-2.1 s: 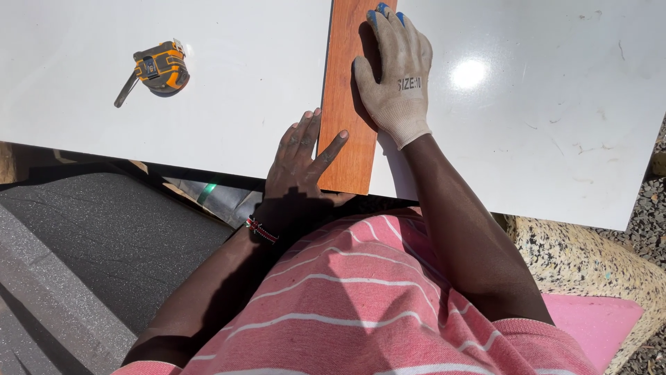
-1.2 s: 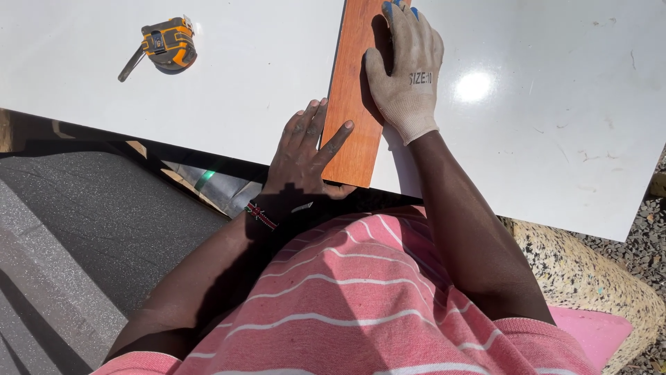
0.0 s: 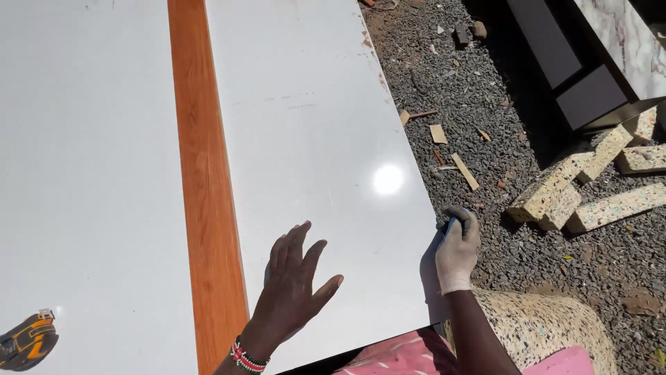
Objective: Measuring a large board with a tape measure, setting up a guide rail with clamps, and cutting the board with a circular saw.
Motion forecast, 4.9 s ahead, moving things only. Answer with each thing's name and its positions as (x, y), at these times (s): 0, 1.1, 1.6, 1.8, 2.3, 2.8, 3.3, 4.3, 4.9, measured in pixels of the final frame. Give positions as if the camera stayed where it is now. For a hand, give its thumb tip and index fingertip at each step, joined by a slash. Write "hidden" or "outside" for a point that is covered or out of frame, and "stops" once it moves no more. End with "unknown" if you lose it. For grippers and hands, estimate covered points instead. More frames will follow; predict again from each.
left hand: (339, 278)/(323, 243) (317, 258)/(288, 258) (311, 291)/(287, 295) unknown
right hand: (460, 222)/(450, 208) (396, 143)/(378, 167) (421, 163)/(402, 174) (422, 146)/(424, 158) (405, 27)/(396, 34) outside outside outside outside

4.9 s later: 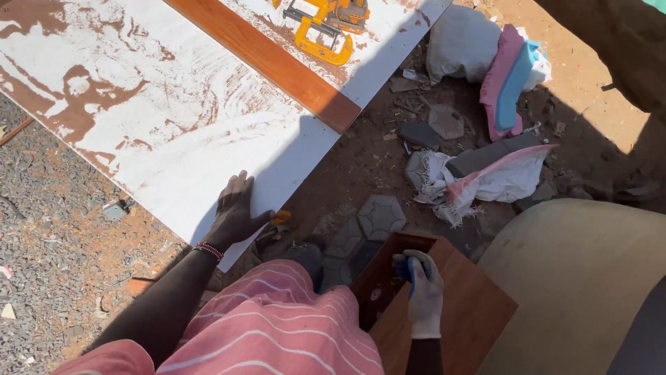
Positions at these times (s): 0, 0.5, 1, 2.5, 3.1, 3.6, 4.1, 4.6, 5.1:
yellow C-clamp: (323, 42) (323, 42) (311, 44) (389, 85) (376, 98) (370, 107) (368, 105) (381, 95) (376, 114)
left hand: (272, 214)/(252, 177) (294, 216)/(258, 165) (304, 197)/(262, 183) (357, 129)/(308, 110) (354, 135)/(316, 108) (352, 134)/(313, 114) (353, 134)/(316, 118) (354, 136)/(316, 116) (340, 111)/(311, 80)
right hand: (417, 260)/(404, 254) (354, 83)/(351, 81) (316, 63)/(323, 62) (385, 87)/(385, 82) (383, 119)/(377, 118) (372, 133)/(371, 130) (371, 121)/(375, 118) (383, 112)/(381, 107) (381, 113)/(386, 118)

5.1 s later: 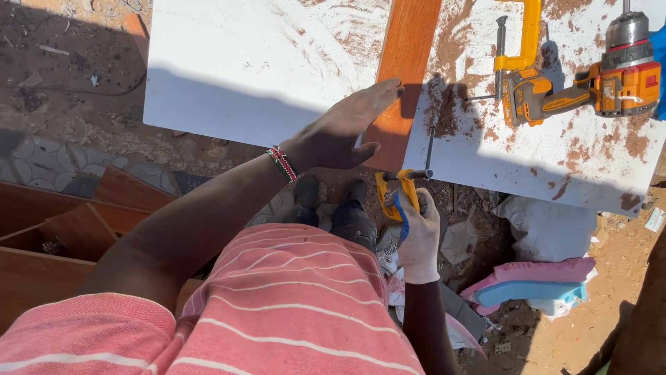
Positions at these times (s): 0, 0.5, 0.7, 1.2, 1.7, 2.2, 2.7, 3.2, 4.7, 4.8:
yellow C-clamp: (401, 190) (392, 201) (388, 196) (389, 183) (394, 181) (392, 188) hidden hidden (400, 174) (400, 174)
yellow C-clamp: (520, 42) (520, 42) (520, 42) (520, 42) (520, 42) (520, 42) (520, 42) (520, 42) outside outside
left hand: (382, 147)/(400, 92) (432, 176)/(461, 144) (449, 186)/(462, 172) (443, 142)/(454, 114) (430, 115)/(442, 116) (440, 140)/(453, 100) (443, 142)/(431, 131) (429, 165)/(434, 147) (234, 307)/(239, 296) (224, 293)/(229, 282)
right hand: (404, 195)/(402, 203) (394, 189)/(394, 183) (396, 186)/(398, 171) (395, 169)/(406, 158) (398, 171)/(408, 156) (411, 174)/(421, 154) (405, 177)/(404, 158) (394, 173)/(389, 166) outside outside

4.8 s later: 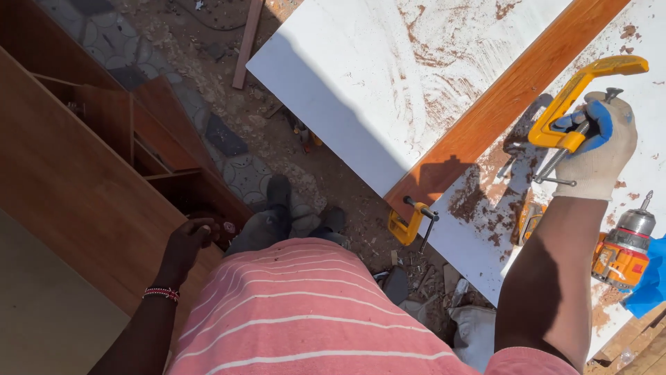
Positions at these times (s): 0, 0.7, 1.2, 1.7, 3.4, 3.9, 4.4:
yellow C-clamp: (574, 102) outside outside outside outside outside outside
left hand: (205, 227)/(214, 221) outside outside outside outside outside outside
right hand: (591, 106)/(589, 106) outside outside outside outside outside unknown

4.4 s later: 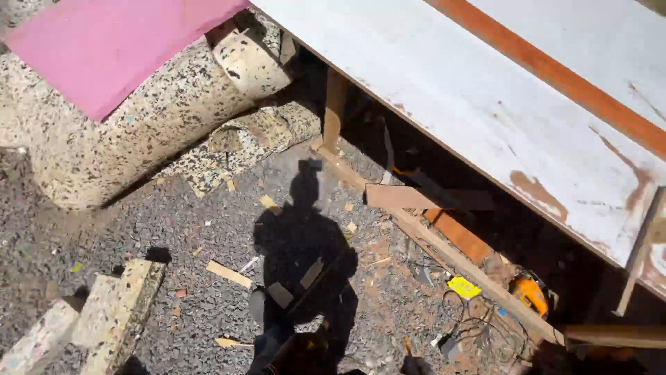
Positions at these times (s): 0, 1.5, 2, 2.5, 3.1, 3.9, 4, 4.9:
yellow C-clamp: (317, 335) outside hidden hidden outside hidden hidden (331, 73)
left hand: (311, 352)/(311, 362) outside unknown

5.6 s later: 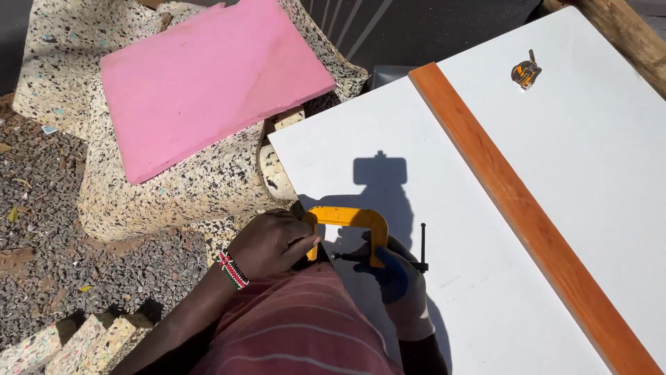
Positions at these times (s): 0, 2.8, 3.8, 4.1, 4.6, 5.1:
yellow C-clamp: (352, 229) hidden (410, 47) (413, 51) (406, 54) (416, 43)
long reddish wooden plank: (526, 214) (470, 157) (487, 164) stops
left hand: (318, 237)/(316, 236) (413, 84)/(423, 83) (407, 84)/(392, 79) (402, 74)/(396, 60) (462, 62)/(452, 51) (431, 64)/(431, 62)

